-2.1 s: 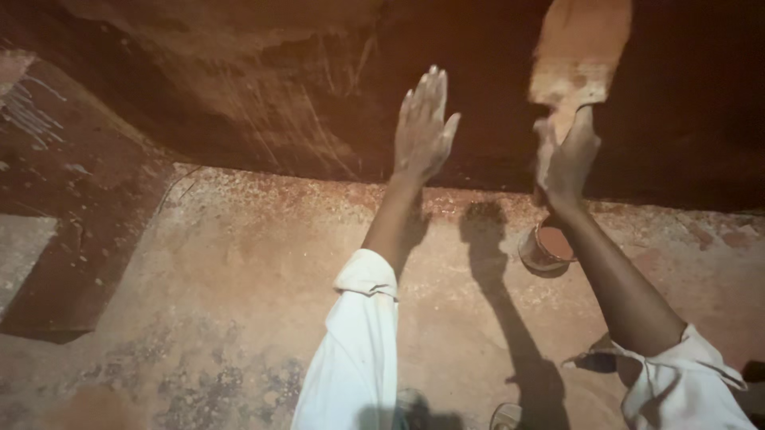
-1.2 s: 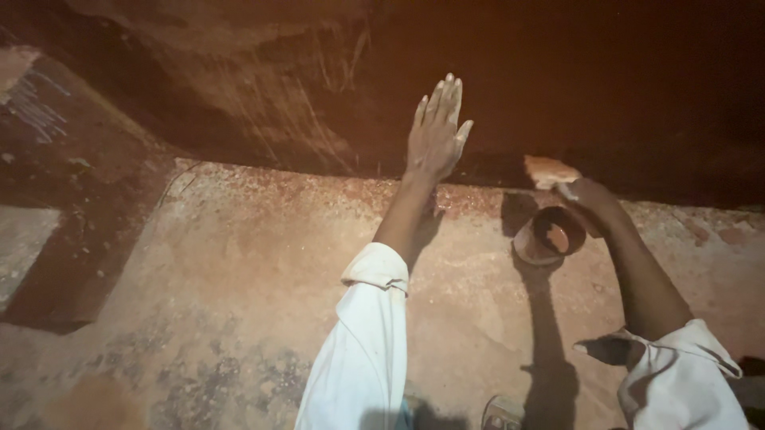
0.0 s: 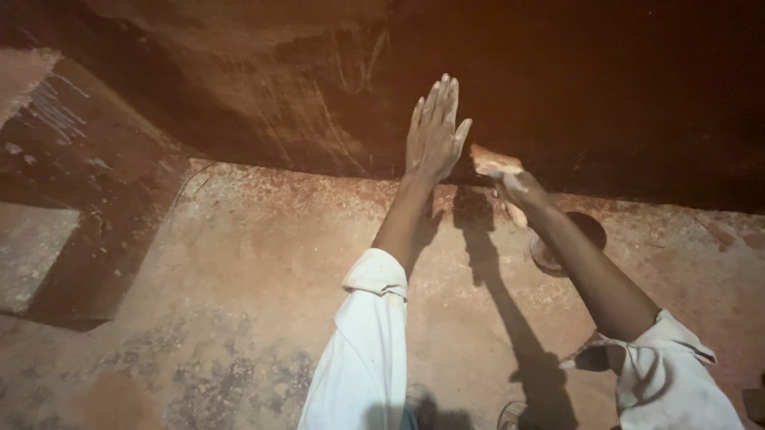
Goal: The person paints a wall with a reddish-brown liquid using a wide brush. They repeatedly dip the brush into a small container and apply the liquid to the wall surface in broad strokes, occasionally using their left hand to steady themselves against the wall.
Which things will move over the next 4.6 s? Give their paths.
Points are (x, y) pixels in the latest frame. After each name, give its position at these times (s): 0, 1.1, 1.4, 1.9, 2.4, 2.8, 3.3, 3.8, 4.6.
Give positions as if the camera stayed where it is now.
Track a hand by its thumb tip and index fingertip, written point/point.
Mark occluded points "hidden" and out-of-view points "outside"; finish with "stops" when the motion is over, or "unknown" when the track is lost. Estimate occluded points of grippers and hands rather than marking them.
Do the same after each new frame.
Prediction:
wide paint brush with wooden handle: (497, 168) (482, 168) (536, 155) (607, 145) (497, 128) (614, 134) (492, 136) (679, 97) (617, 76)
left hand: (470, 120)/(452, 79) (446, 120)/(432, 84) (450, 121)/(435, 85) (448, 123)/(433, 87) (444, 120)/(431, 82) (447, 122)/(433, 84) (449, 122)/(435, 83) (456, 126)/(440, 87) (474, 129)/(462, 90)
right hand: (492, 167)/(482, 167) (485, 204)/(494, 191) (548, 167)/(529, 176) (625, 139)/(583, 146) (494, 138)/(487, 152) (590, 135)/(580, 146) (497, 145)/(490, 158) (639, 105)/(631, 111) (588, 106)/(606, 110)

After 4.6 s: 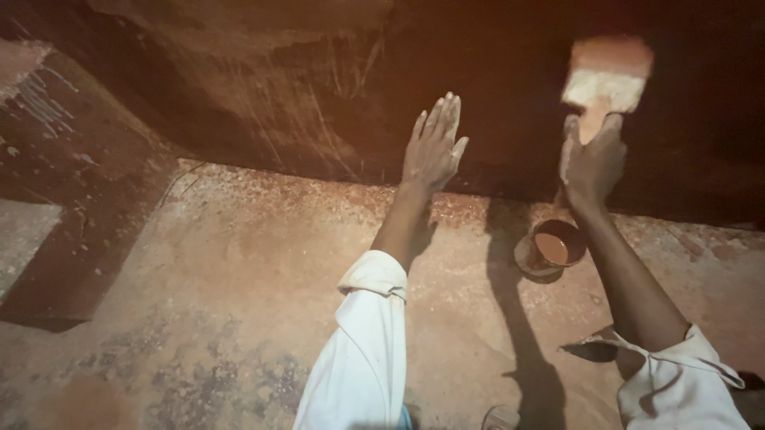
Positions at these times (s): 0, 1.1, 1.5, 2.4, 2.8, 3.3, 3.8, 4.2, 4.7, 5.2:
wide paint brush with wooden handle: (604, 91) (553, 70) (473, 172) (620, 226) (608, 251) (602, 239) (593, 248) (581, 244) (565, 247) (563, 249)
left hand: (467, 138)/(457, 100) (459, 144)/(447, 104) (445, 136)/(428, 100) (430, 150)/(413, 129) (422, 173)/(406, 159) (427, 171)/(400, 188) (429, 171)/(405, 191) (430, 173)/(405, 196) (425, 178)/(400, 191) (433, 182)/(408, 211)
right hand: (577, 119)/(593, 123) (524, 97)/(535, 107) (464, 189)/(466, 184) (622, 247)/(636, 228) (624, 268)/(632, 269) (611, 252)/(615, 259) (610, 268)/(621, 264) (605, 255)/(607, 249) (575, 253)/(585, 246) (564, 248)/(577, 244)

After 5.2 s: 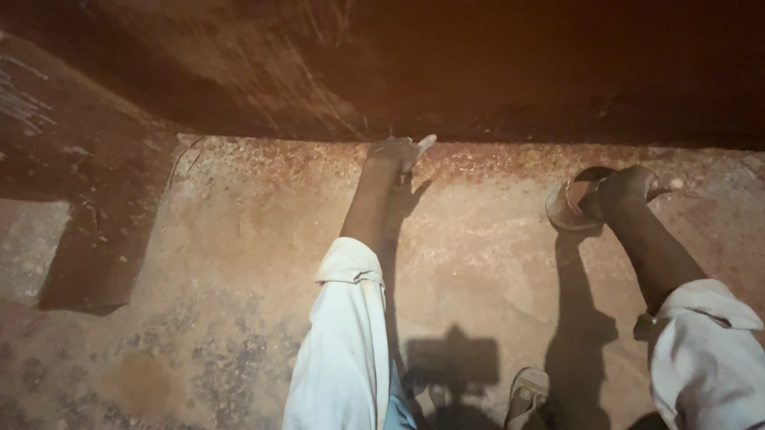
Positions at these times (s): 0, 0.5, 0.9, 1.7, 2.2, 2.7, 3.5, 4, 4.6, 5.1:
wide paint brush with wooden handle: (598, 198) (595, 196) (607, 198) (662, 205) (669, 198) (696, 208) (689, 191) (543, 66) (597, 24) (658, 47)
left hand: (434, 137)/(410, 173) (436, 139)/(415, 163) (438, 142)/(412, 168) (543, 162)/(537, 126) (579, 192)/(576, 165) (541, 186)/(539, 165) (544, 152)/(547, 108) (444, 55)/(404, 9) (440, 75)/(407, 34) (439, 74)/(404, 39)
right hand: (599, 198)/(616, 192) (585, 202)/(616, 199) (623, 195)/(638, 193) (690, 197)/(694, 202) (698, 204)/(694, 204) (733, 217)/(726, 216) (714, 215)/(727, 199) (534, 102)/(547, 111) (572, 51)/(577, 52) (653, 75)/(643, 80)

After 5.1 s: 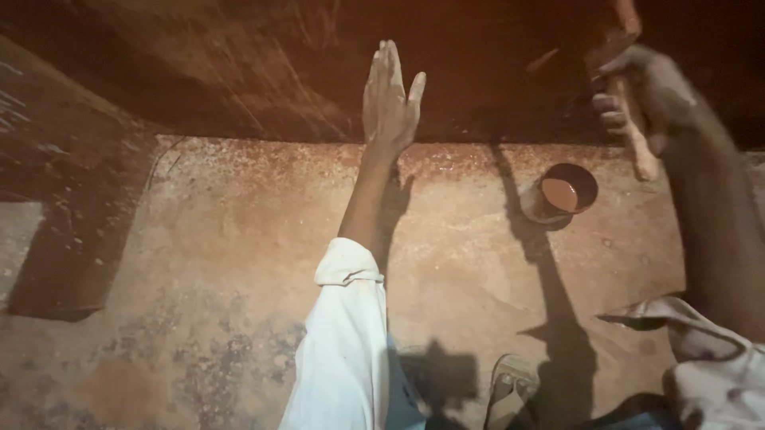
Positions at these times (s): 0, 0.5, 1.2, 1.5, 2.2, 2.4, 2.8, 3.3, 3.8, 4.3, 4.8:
wide paint brush with wooden handle: (618, 54) (569, 23) (511, 137) (581, 23) (509, 95) (494, 124) (517, 7) (491, 37) (465, 90) outside (448, 116)
left hand: (422, 78)/(387, 45) (445, 83)/(414, 44) (453, 89)/(423, 46) (451, 85)/(421, 44) (450, 88)/(423, 46) (450, 86)/(424, 44) (455, 84)/(429, 42) (443, 83)/(420, 42) (421, 80)/(400, 41) (415, 87)/(396, 48) (403, 77)/(379, 39)
right hand: (614, 79)/(606, 83) (557, 63)/(572, 59) (510, 137)/(508, 145) (565, 51)/(565, 62) (496, 112)/(497, 135) (486, 134)/(487, 139) (501, 41)/(503, 41) (484, 71)/(481, 72) (461, 95)/(454, 98) (472, 29)/(462, 37) (454, 155)/(464, 137)

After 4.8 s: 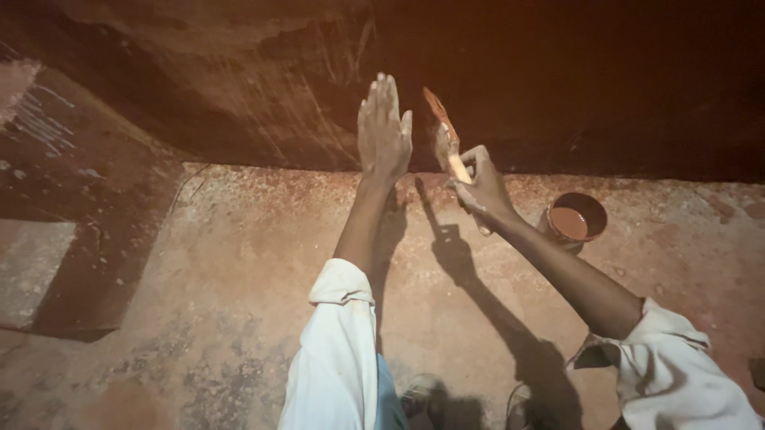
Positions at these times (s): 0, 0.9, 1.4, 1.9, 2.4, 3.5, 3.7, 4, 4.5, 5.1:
wide paint brush with wooden handle: (448, 146) (578, 115) (483, 108) (476, 115) (573, 114) (525, 109) (465, 120) (486, 104) (537, 107) (522, 94)
left hand: (408, 110)/(387, 77) (445, 117)/(427, 80) (433, 117)/(411, 81) (450, 119)/(431, 80) (439, 121)/(420, 83) (445, 126)/(427, 87) (439, 120)/(421, 81) (438, 120)/(418, 82) (454, 112)/(432, 74) (436, 113)/(413, 77)
right hand: (453, 181)/(464, 165) (567, 108)/(549, 123) (473, 133)/(483, 136) (479, 142)/(475, 146) (551, 124)/(545, 131) (513, 132)/(506, 133) (469, 148)/(470, 148) (481, 134)/(477, 133) (516, 127)/(509, 130) (508, 120)/(497, 123)

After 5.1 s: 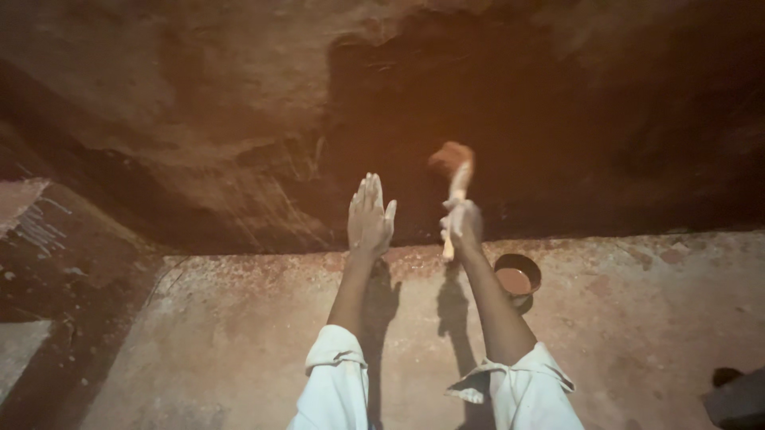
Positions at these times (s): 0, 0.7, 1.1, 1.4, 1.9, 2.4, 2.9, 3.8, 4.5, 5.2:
wide paint brush with wooden handle: (460, 183) (405, 197) (490, 180) (457, 186) (448, 177) (463, 180) (447, 179) (397, 193) (494, 183) (504, 174)
left hand: (394, 202)/(373, 175) (379, 200)/(361, 172) (378, 201)/(360, 172) (377, 205)/(360, 173) (374, 207)/(359, 173) (376, 207)/(361, 174) (382, 206)/(367, 173) (363, 207)/(351, 174) stops
right hand: (452, 203)/(444, 206) (411, 219)/(413, 219) (470, 192)/(464, 195) (450, 202)/(444, 203) (440, 195)/(440, 196) (456, 196)/(449, 198) (443, 201)/(441, 201) (396, 217)/(398, 218) (474, 196)/(469, 197) (496, 188)/(484, 193)

